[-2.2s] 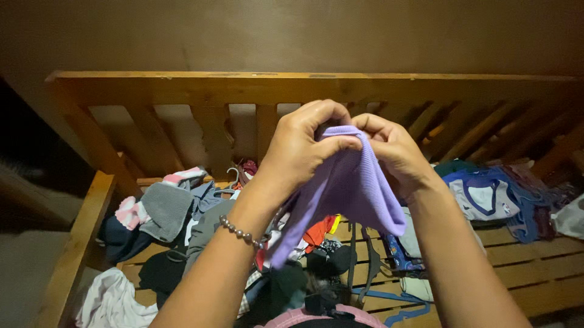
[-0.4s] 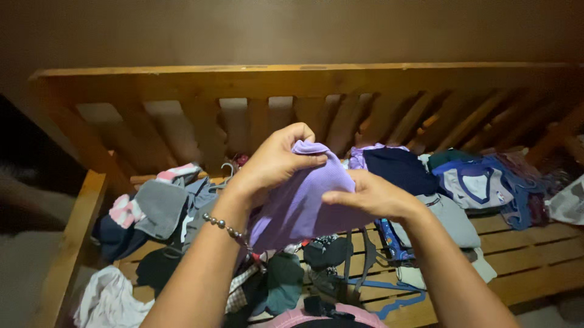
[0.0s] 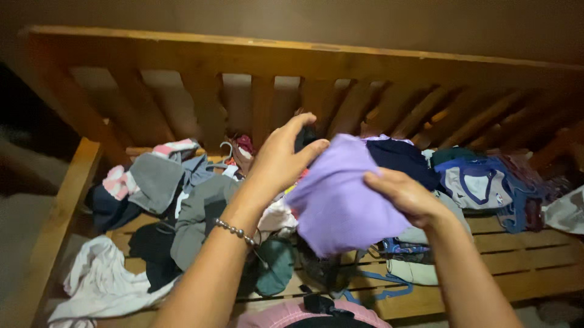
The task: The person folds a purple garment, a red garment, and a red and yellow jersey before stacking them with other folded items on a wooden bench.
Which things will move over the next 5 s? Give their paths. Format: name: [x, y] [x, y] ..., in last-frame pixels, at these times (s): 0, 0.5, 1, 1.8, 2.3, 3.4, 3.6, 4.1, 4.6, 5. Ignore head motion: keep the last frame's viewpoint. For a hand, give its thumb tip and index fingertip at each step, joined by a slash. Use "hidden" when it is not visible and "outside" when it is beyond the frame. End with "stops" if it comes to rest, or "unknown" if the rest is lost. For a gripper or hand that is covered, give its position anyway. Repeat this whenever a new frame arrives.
purple ribbed garment: [345, 196] [430, 132] [424, 202] stops
red strappy top: [299, 177] [299, 177] [299, 177] [299, 177] [294, 158] [277, 190] [294, 180] [293, 190] [330, 174] [338, 180]
left hand: [323, 146]/[310, 120] [320, 148]/[305, 115] [311, 153]/[294, 114] [268, 169]/[252, 134] [276, 184]/[255, 148] [299, 110]/[316, 103] [288, 99]/[302, 99] [277, 78]/[288, 86] [231, 134]/[240, 124] [228, 114]/[242, 98]
right hand: [367, 175]/[354, 177] [454, 130]/[453, 123] [339, 184]/[337, 176] [290, 203]/[289, 205] [296, 181]/[285, 183] [338, 133]/[334, 114] [383, 115]/[372, 102] [396, 124]/[389, 116] [468, 98]/[464, 85] [502, 109]/[496, 97]

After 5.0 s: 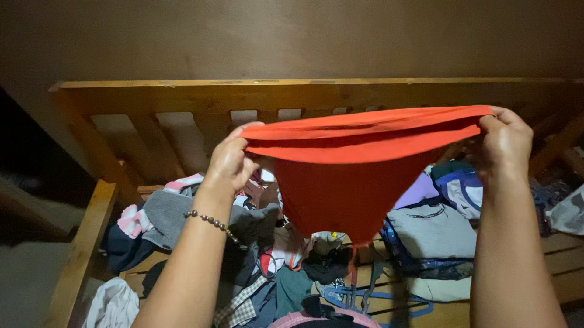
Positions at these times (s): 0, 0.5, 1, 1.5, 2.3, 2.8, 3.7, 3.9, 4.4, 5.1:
red strappy top: [351, 173] [352, 154] [317, 171] [362, 171] [346, 170] [352, 171] [339, 162] [322, 150] [297, 141] [321, 147]
left hand: [249, 140]/[261, 126] [251, 118]/[261, 111] [282, 117]/[295, 114] [385, 169]/[404, 139] [347, 184]/[335, 153] [331, 139]/[348, 133] [246, 140]/[298, 155] [212, 139]/[269, 133] [220, 123]/[255, 116] [201, 122]/[256, 114]
right hand: [484, 117]/[477, 108] [492, 116]/[486, 111] [396, 181]/[393, 176] [320, 165]/[308, 160] [337, 142]/[319, 135] [325, 163]/[309, 154] [384, 125]/[344, 123] [390, 122]/[344, 121] [357, 164]/[335, 160] [418, 131]/[377, 123]

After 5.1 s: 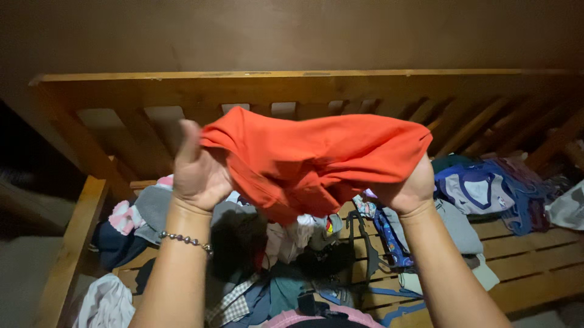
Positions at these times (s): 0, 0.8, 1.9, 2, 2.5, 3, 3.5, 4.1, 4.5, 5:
red strappy top: [310, 162] [277, 167] [295, 168] [295, 175] [297, 145] [292, 184] [292, 180] [290, 164] [320, 174] [325, 200]
left hand: [182, 123]/[243, 112] [186, 118]/[261, 113] [254, 110]/[308, 115] [266, 122]/[301, 124] [207, 116]/[272, 115] [237, 119]/[302, 124] [243, 119]/[298, 128] [232, 133]/[258, 130] [223, 191]/[225, 191] [311, 173]/[307, 157]
right hand: [416, 130]/[373, 121] [387, 153]/[366, 158] [341, 153]/[321, 153] [357, 142]/[343, 141] [398, 111]/[381, 89] [352, 141]/[338, 152] [350, 142]/[350, 144] [392, 136]/[387, 120] [430, 108]/[427, 105] [330, 150]/[335, 145]

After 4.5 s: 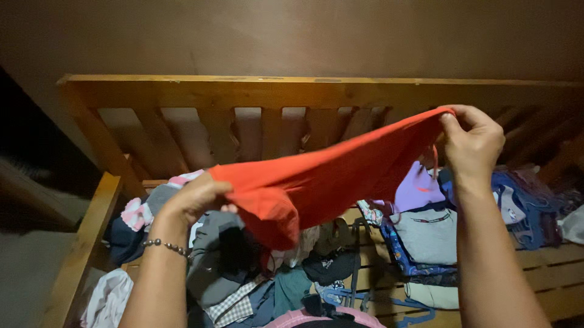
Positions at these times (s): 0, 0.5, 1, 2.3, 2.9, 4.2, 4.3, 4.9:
red strappy top: [328, 178] [333, 203] [320, 204] [340, 222] [346, 201] [329, 183] [334, 179] [331, 185]
left hand: [233, 191]/[234, 191] [320, 176]/[316, 160] [312, 174]/[310, 170] [335, 200]/[352, 182] [319, 165]/[316, 165] [284, 171]/[286, 166] [277, 168]/[278, 165] [283, 164]/[284, 159]
right hand: [442, 114]/[439, 111] [340, 154]/[345, 149] [337, 149]/[338, 147] [354, 132]/[347, 146] [405, 114]/[399, 126] [388, 137]/[387, 136] [402, 125]/[401, 125] [400, 121]/[393, 122]

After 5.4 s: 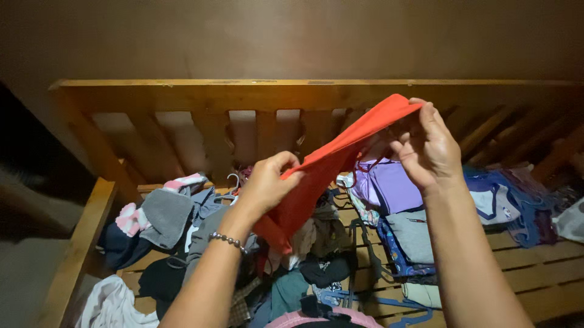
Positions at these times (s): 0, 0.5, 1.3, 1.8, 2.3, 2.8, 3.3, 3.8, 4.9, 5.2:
red strappy top: [319, 173] [333, 167] [324, 174] [311, 176] [438, 129] [365, 177] [334, 203] [299, 163] [354, 133] [338, 129]
left hand: [296, 177]/[292, 170] [249, 171]/[249, 162] [224, 160]/[241, 167] [228, 146]/[235, 142] [260, 157]/[265, 151] [282, 167]/[279, 161] [268, 129]/[279, 133] [237, 107]/[250, 104] [247, 93]/[254, 90] [244, 92]/[252, 84]
right hand: [431, 104]/[414, 103] [460, 104]/[443, 100] [461, 114]/[447, 111] [466, 116]/[452, 114] [484, 100]/[474, 89] [361, 163]/[347, 152] [392, 188]/[370, 177] [402, 134]/[390, 119] [461, 88]/[458, 80] [478, 93]/[477, 76]

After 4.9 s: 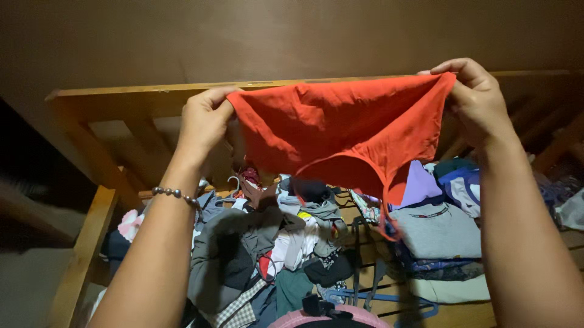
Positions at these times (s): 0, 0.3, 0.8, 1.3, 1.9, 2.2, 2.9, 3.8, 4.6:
red strappy top: [342, 128] [326, 124] [331, 138] [331, 143] [331, 153] [315, 170] [306, 191] [289, 178] [319, 187]
left hand: [237, 95]/[244, 91] [234, 93]/[242, 86] [250, 117]/[250, 94] [248, 121]/[248, 111] [243, 118]/[241, 118] [301, 130]/[297, 130] [316, 144]/[315, 131] [278, 127]/[276, 115] [289, 139]/[295, 134]
right hand: [442, 78]/[439, 71] [459, 82]/[455, 66] [429, 103]/[425, 89] [432, 100]/[429, 95] [426, 105]/[425, 101] [341, 129]/[342, 127] [326, 163]/[323, 143] [344, 177]/[340, 157] [327, 138]/[309, 153]

